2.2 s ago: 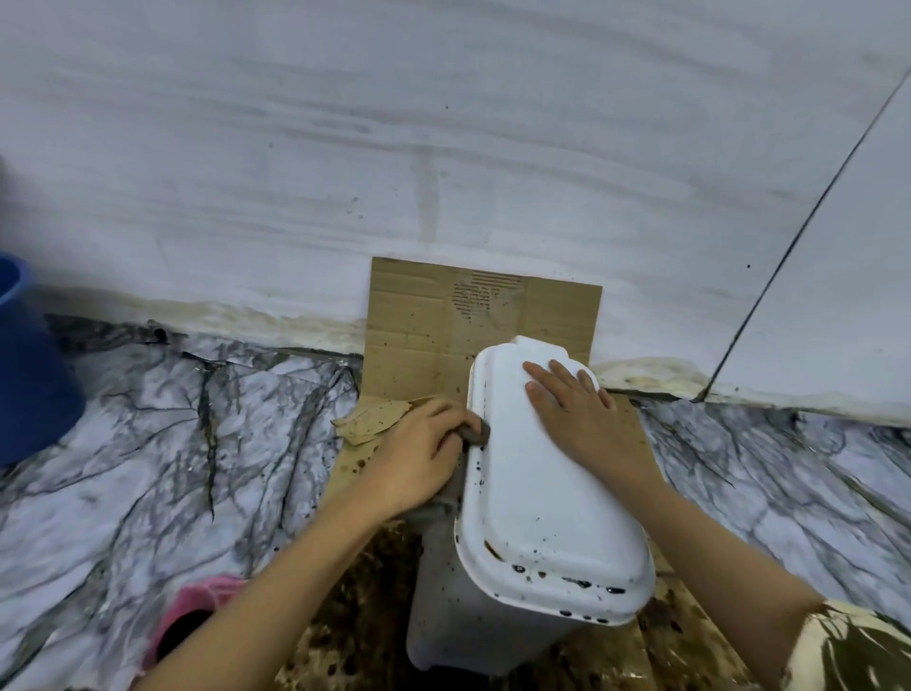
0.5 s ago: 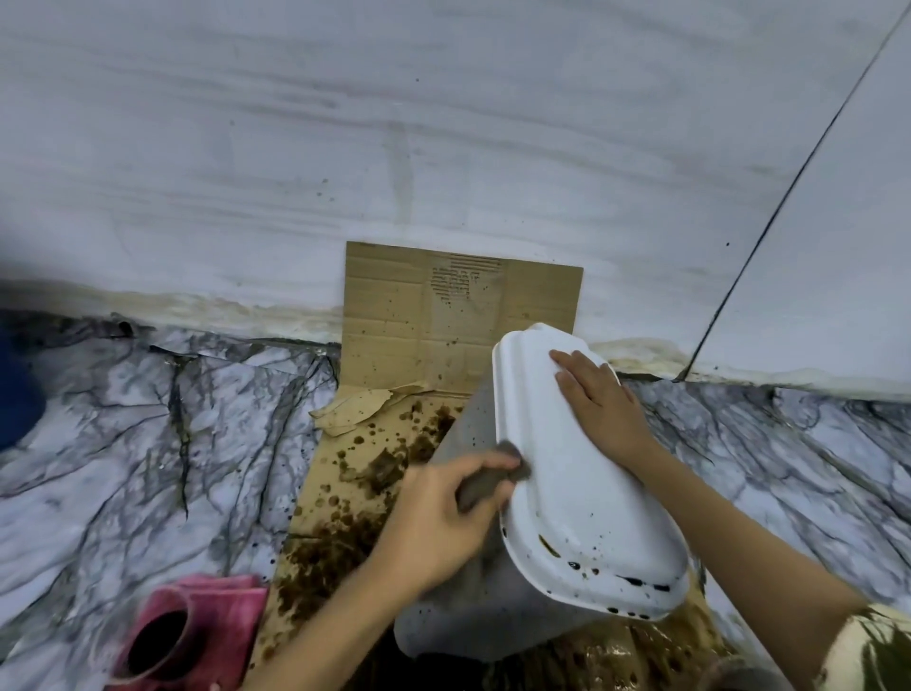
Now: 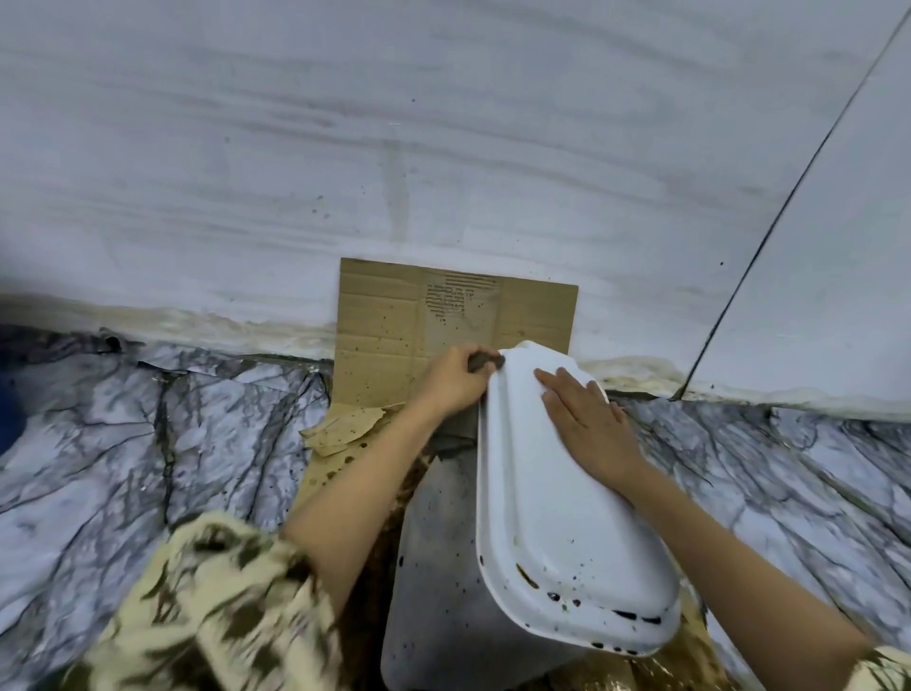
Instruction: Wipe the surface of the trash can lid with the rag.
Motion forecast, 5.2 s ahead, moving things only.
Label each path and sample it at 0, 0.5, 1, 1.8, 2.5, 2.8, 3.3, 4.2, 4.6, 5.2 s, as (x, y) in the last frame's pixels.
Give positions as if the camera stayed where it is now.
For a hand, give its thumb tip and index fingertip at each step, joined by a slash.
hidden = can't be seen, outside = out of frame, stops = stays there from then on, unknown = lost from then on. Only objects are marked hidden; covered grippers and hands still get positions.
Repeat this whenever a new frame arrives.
gray trash can with white lid: (534, 527) (543, 527) (533, 522) (547, 529) (533, 539) (531, 536) (519, 541) (461, 547) (462, 597) (457, 568)
dark gray rag: (467, 399) (470, 415) (460, 394) (497, 466) (492, 482) (480, 579) (451, 604) (351, 589) (425, 571) (414, 537)
left hand: (494, 370)/(502, 362) (491, 375)/(509, 367) (477, 360)/(495, 360) (503, 468)/(529, 455) (488, 502)/(512, 490) (487, 601)/(515, 584) (462, 611)/(484, 581) (377, 575)/(375, 541) (396, 468)/(409, 464) (377, 502)/(398, 470)
right hand: (548, 398)/(537, 372) (552, 403)/(541, 375) (536, 397)/(526, 368) (552, 404)/(541, 375) (556, 442)/(564, 406) (556, 443)/(562, 409) (539, 440)/(546, 408) (472, 427)/(475, 408) (408, 590)/(447, 462) (363, 592)/(412, 466)

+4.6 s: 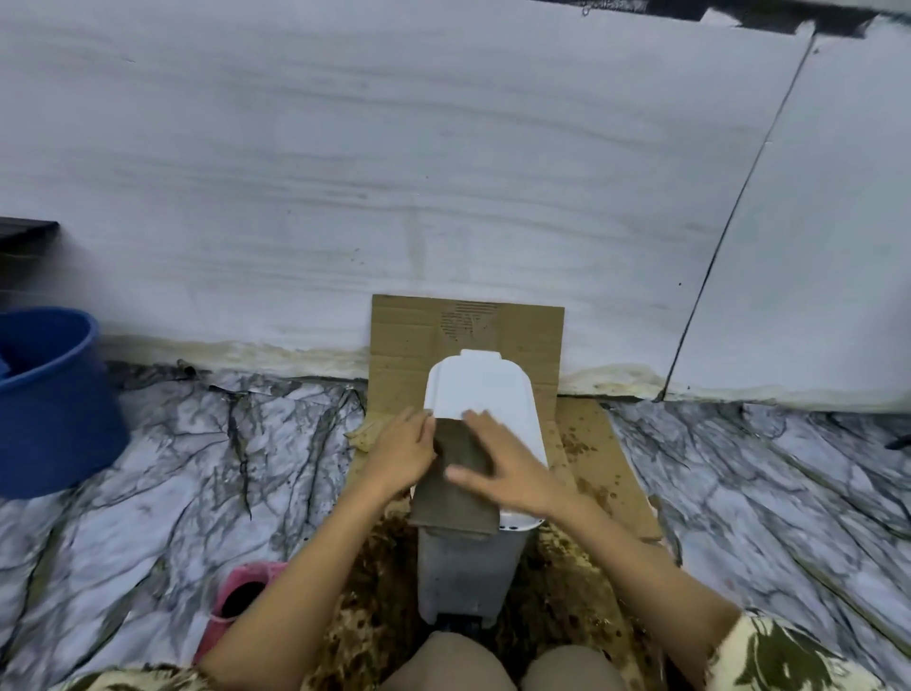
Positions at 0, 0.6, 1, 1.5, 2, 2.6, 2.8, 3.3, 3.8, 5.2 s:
dark gray rag: (454, 477) (446, 464) (486, 472) (456, 478) (513, 481) (561, 500) (553, 511) (517, 479) (460, 437) (535, 509)
left hand: (434, 418)/(440, 422) (422, 442)/(431, 434) unknown
right hand: (447, 471)/(465, 415) (417, 493)/(442, 423) (487, 520)/(469, 441) (446, 510)/(448, 438) (522, 516)/(481, 456) (556, 501)/(532, 479) (569, 537)/(542, 497) (534, 505)/(513, 467) (441, 431)/(428, 407) (549, 539)/(524, 506)

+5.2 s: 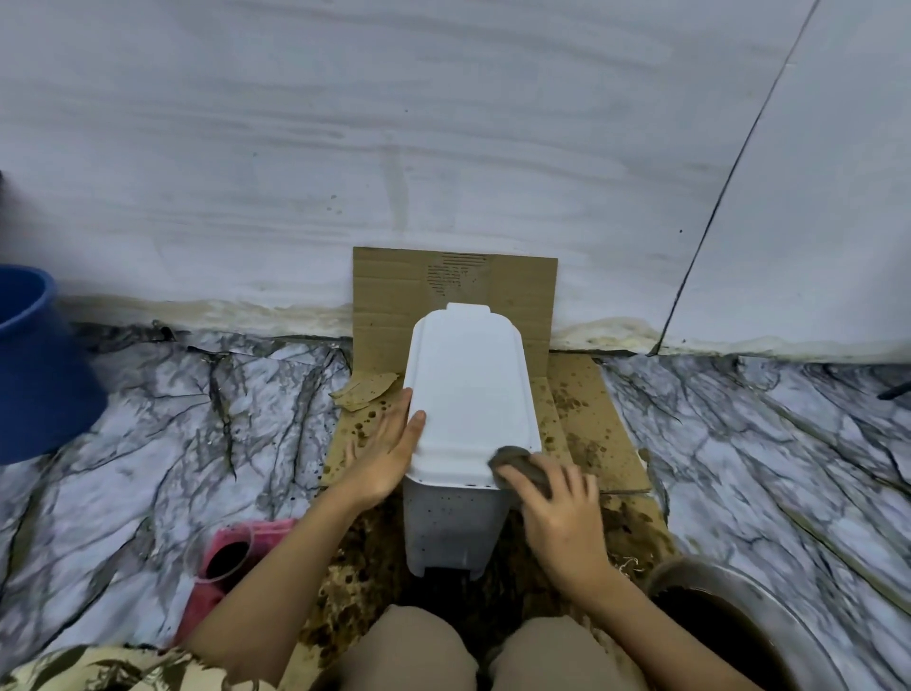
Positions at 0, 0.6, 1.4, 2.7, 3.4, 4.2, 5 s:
dark gray rag: (518, 469) (549, 462) (527, 524) (471, 499) (461, 500) (442, 465) (554, 456)
left hand: (421, 416)/(409, 392) (418, 418)/(406, 392) (420, 416)/(407, 390) (419, 416)/(408, 391) (416, 414)/(417, 386) (395, 407)/(415, 386) (427, 414)/(415, 387)
right hand: (532, 500)/(507, 467) (558, 460)/(535, 433) (540, 518)/(528, 470) (466, 507)/(446, 482) (494, 508)/(468, 480) (449, 485)/(440, 434) (539, 420)/(535, 404)

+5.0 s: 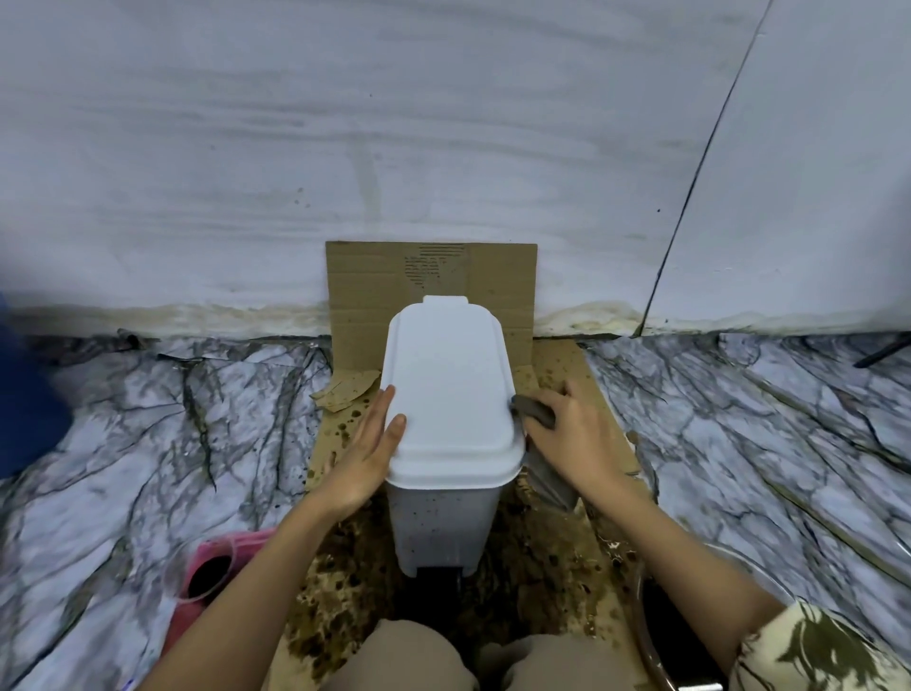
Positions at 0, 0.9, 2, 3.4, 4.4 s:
dark gray rag: (541, 449) (529, 467) (539, 519) (461, 326) (419, 370)
left hand: (406, 415)/(393, 387) (404, 416)/(392, 386) (400, 418)/(391, 386) (398, 417)/(387, 385) (440, 350)/(427, 355)
right hand: (524, 414)/(519, 396) (525, 482)/(513, 461) (525, 486)/(520, 467) (452, 302)/(475, 295) (480, 331)/(487, 317)

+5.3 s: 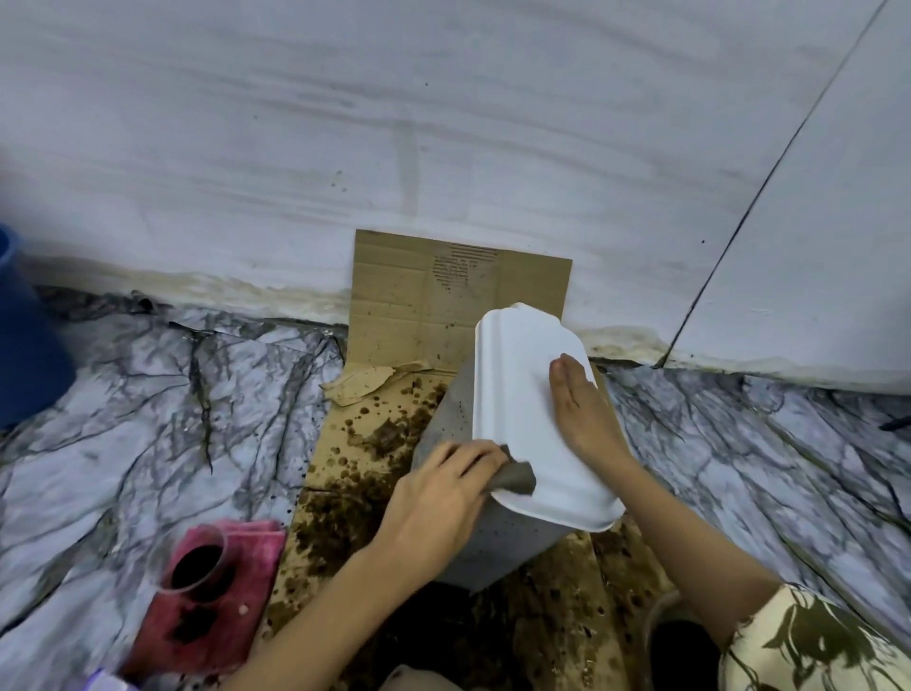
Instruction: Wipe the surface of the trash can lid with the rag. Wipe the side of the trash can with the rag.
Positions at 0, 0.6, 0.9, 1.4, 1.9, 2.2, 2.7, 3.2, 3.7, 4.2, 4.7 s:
gray trash can with white lid: (517, 449) (503, 451) (468, 466) (475, 476) (466, 457) (403, 447) (394, 431) (385, 441) (388, 442) (393, 444) (401, 442)
dark gray rag: (507, 476) (434, 487) (360, 517) (497, 433) (521, 408) (443, 425) (436, 405) (408, 440) (407, 425) (463, 477) (436, 392)
left hand: (484, 489)/(504, 459) (453, 481)/(451, 455) (386, 493)/(394, 479) (508, 363)/(480, 336) (491, 374)/(488, 355) (436, 351)/(428, 336) (401, 362)/(390, 323) (365, 359)/(364, 334) (383, 360)/(393, 339) (391, 375)/(387, 346) (409, 378)/(403, 345)
right hand: (554, 370)/(561, 356) (524, 371)/(533, 358) (523, 353)/(499, 352) (517, 393)/(521, 367) (519, 393)/(531, 373) (448, 407)/(454, 374) (439, 373)/(434, 371) (409, 433)/(422, 406) (398, 411)/(401, 379) (469, 456)/(473, 453) (428, 372)/(433, 362)

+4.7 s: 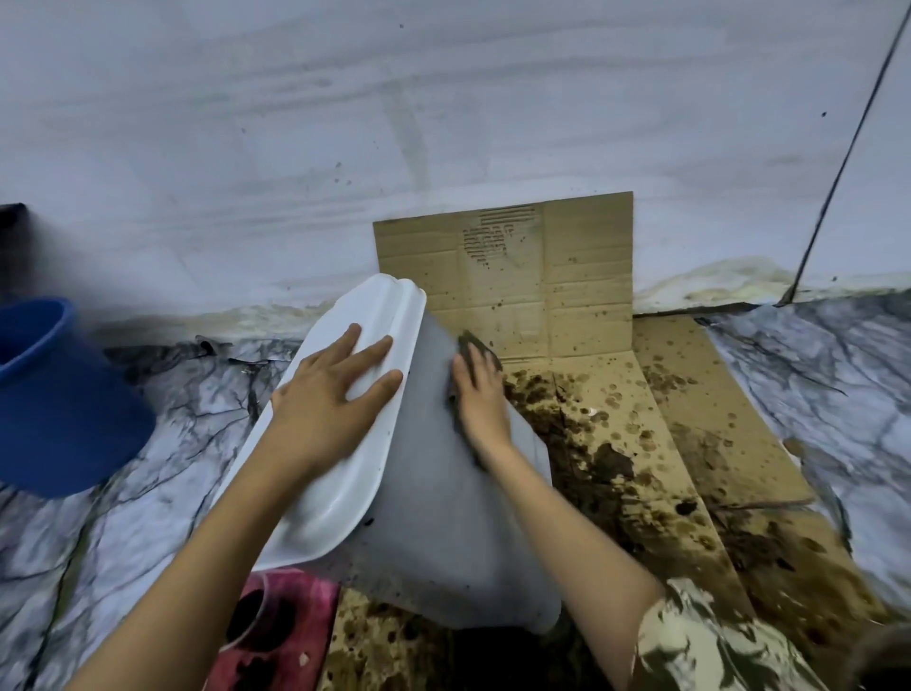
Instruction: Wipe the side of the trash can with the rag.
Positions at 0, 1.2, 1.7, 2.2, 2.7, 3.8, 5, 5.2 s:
gray trash can with white lid: (401, 463) (402, 471) (387, 471) (381, 473) (385, 467) (395, 471) (392, 474) (388, 474)
dark gray rag: (473, 385) (510, 442) (363, 467) (489, 528) (506, 569) (368, 493) (539, 508) (490, 517)
left hand: (398, 374)/(396, 333) (342, 373)/(360, 348) (343, 375)/(358, 347) (328, 375)/(352, 353) (330, 376)/(347, 351) (325, 376)/(341, 349) (351, 370)/(368, 342) (347, 366)/(364, 339)
right hand: (455, 362)/(466, 349) (510, 411)/(507, 413) (361, 424)/(368, 380) (478, 498)/(492, 475) (484, 578)/(491, 532) (339, 512)/(353, 450) (553, 498)/(555, 491) (508, 491)/(493, 468)

